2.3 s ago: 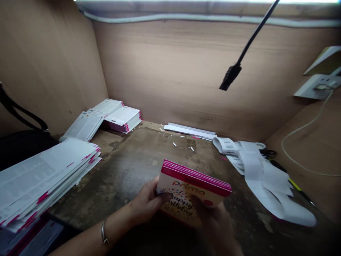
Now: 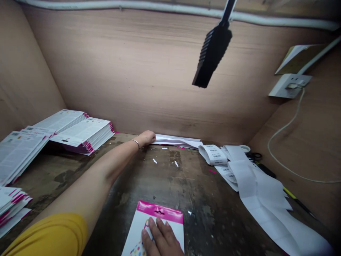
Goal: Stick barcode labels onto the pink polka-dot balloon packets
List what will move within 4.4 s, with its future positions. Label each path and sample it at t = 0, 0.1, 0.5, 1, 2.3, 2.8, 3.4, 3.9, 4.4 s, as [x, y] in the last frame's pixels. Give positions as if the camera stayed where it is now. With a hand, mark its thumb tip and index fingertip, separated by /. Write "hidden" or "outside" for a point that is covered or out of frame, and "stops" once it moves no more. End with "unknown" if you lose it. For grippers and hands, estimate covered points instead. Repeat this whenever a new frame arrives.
bundle of pink polka-dot balloon packets: [156, 233] [156, 233] [156, 233] [156, 233] [156, 233] [156, 233] [156, 233] outside outside
white paper strip: [175, 139] [175, 134] [174, 140] [174, 141] [170, 138] outside outside outside outside
left hand: [157, 141]/[156, 139] [157, 142]/[155, 140] [156, 143]/[154, 141] [155, 142]/[154, 141] [162, 137]/[162, 137] [163, 242]/[166, 215] outside outside outside

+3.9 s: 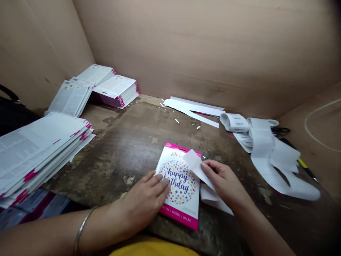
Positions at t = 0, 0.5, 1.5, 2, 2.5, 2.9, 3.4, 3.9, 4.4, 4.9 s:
bundle of pink polka-dot balloon packets: [178, 185] [179, 185] [175, 180] [175, 178] [176, 182] [179, 186] [195, 178] [185, 182] stops
white paper strip: [205, 178] [196, 193] [216, 199] [225, 202] [210, 184] [184, 189] [194, 178] [177, 174] stops
left hand: [165, 194]/[173, 187] [159, 197]/[167, 187] [160, 174]/[163, 167] [176, 171]/[170, 164] [175, 177]/[170, 163] [172, 180]/[168, 165] [162, 168]/[173, 180] [156, 161]/[155, 164] [152, 153]/[152, 155] [154, 163]/[154, 161]
right hand: [199, 165]/[199, 173] [176, 170]/[180, 178] [176, 193]/[172, 181] [179, 195]/[173, 181] [194, 200]/[202, 179] [204, 191]/[193, 180] [208, 185]/[199, 170] [195, 182]/[189, 173] stops

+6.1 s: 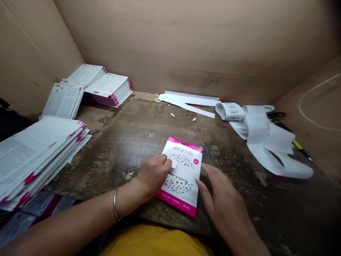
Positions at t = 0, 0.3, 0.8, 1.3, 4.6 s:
white paper strip: [180, 171] [174, 167] [171, 164] [173, 165] [178, 170]
left hand: [166, 167]/[166, 169] [159, 155]/[159, 160] [162, 156]/[163, 161] [164, 157]/[161, 162] [162, 177]/[167, 171]
right hand: [195, 182]/[195, 168] [181, 191]/[178, 174] [158, 189]/[161, 162] [172, 192]/[173, 165] [317, 212]/[308, 207]

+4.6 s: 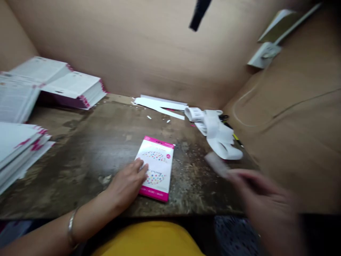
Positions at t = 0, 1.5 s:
piece of clear tape: [217, 164] [157, 164]
left hand: [141, 175]/[146, 168] [139, 182]/[151, 169]
right hand: [236, 174]/[233, 174] [156, 162]/[158, 165]

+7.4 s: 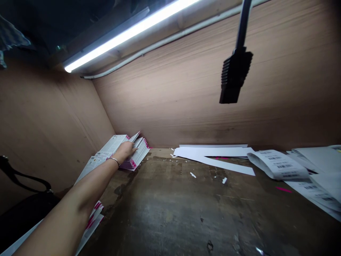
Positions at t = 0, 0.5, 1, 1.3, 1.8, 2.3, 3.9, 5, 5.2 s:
bundle of pink polka-dot balloon packets: [133, 140] [135, 140] [186, 195] outside outside outside outside outside outside
white paper strip: [213, 161] [213, 161] [213, 161] [213, 161] [213, 161] [213, 161] [218, 157] outside outside
white paper strip: hidden hidden hidden hidden hidden hidden [215, 155] outside outside
left hand: [137, 149]/[135, 146] [136, 148]/[134, 144] [165, 195]/[175, 182] outside outside/[174, 246] outside [203, 163]/[203, 163] outside [213, 253]/outside

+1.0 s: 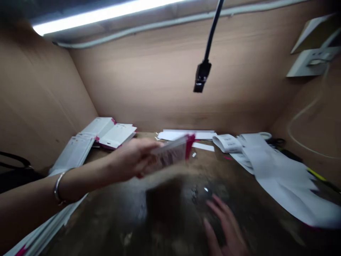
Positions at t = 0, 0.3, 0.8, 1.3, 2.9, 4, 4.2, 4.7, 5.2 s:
bundle of pink polka-dot balloon packets: [166, 155] [175, 205] [182, 202] [187, 221] [180, 200] [182, 229] stops
white paper strip: [194, 144] [194, 144] [194, 144] [194, 144] [191, 137] [204, 202] [209, 211] [196, 199] [209, 231]
white paper strip: hidden hidden hidden hidden [190, 135] [204, 205] [209, 213] [198, 199] [225, 192]
left hand: [152, 155]/[159, 149] [163, 205]/[166, 205] [154, 219]/[156, 185] [166, 231]/[174, 216] [181, 141]/[180, 142] [181, 187]/[178, 192] [179, 185]/[177, 194] [184, 192]/[181, 187] [178, 191]/[177, 191]
right hand: [215, 220]/[216, 204] [197, 216]/[192, 190] [189, 223]/[182, 214] [185, 234]/[181, 218] [184, 205]/[179, 192] [209, 200]/[216, 211] [207, 198]/[213, 211] [194, 189]/[198, 198] [200, 160]/[203, 165]

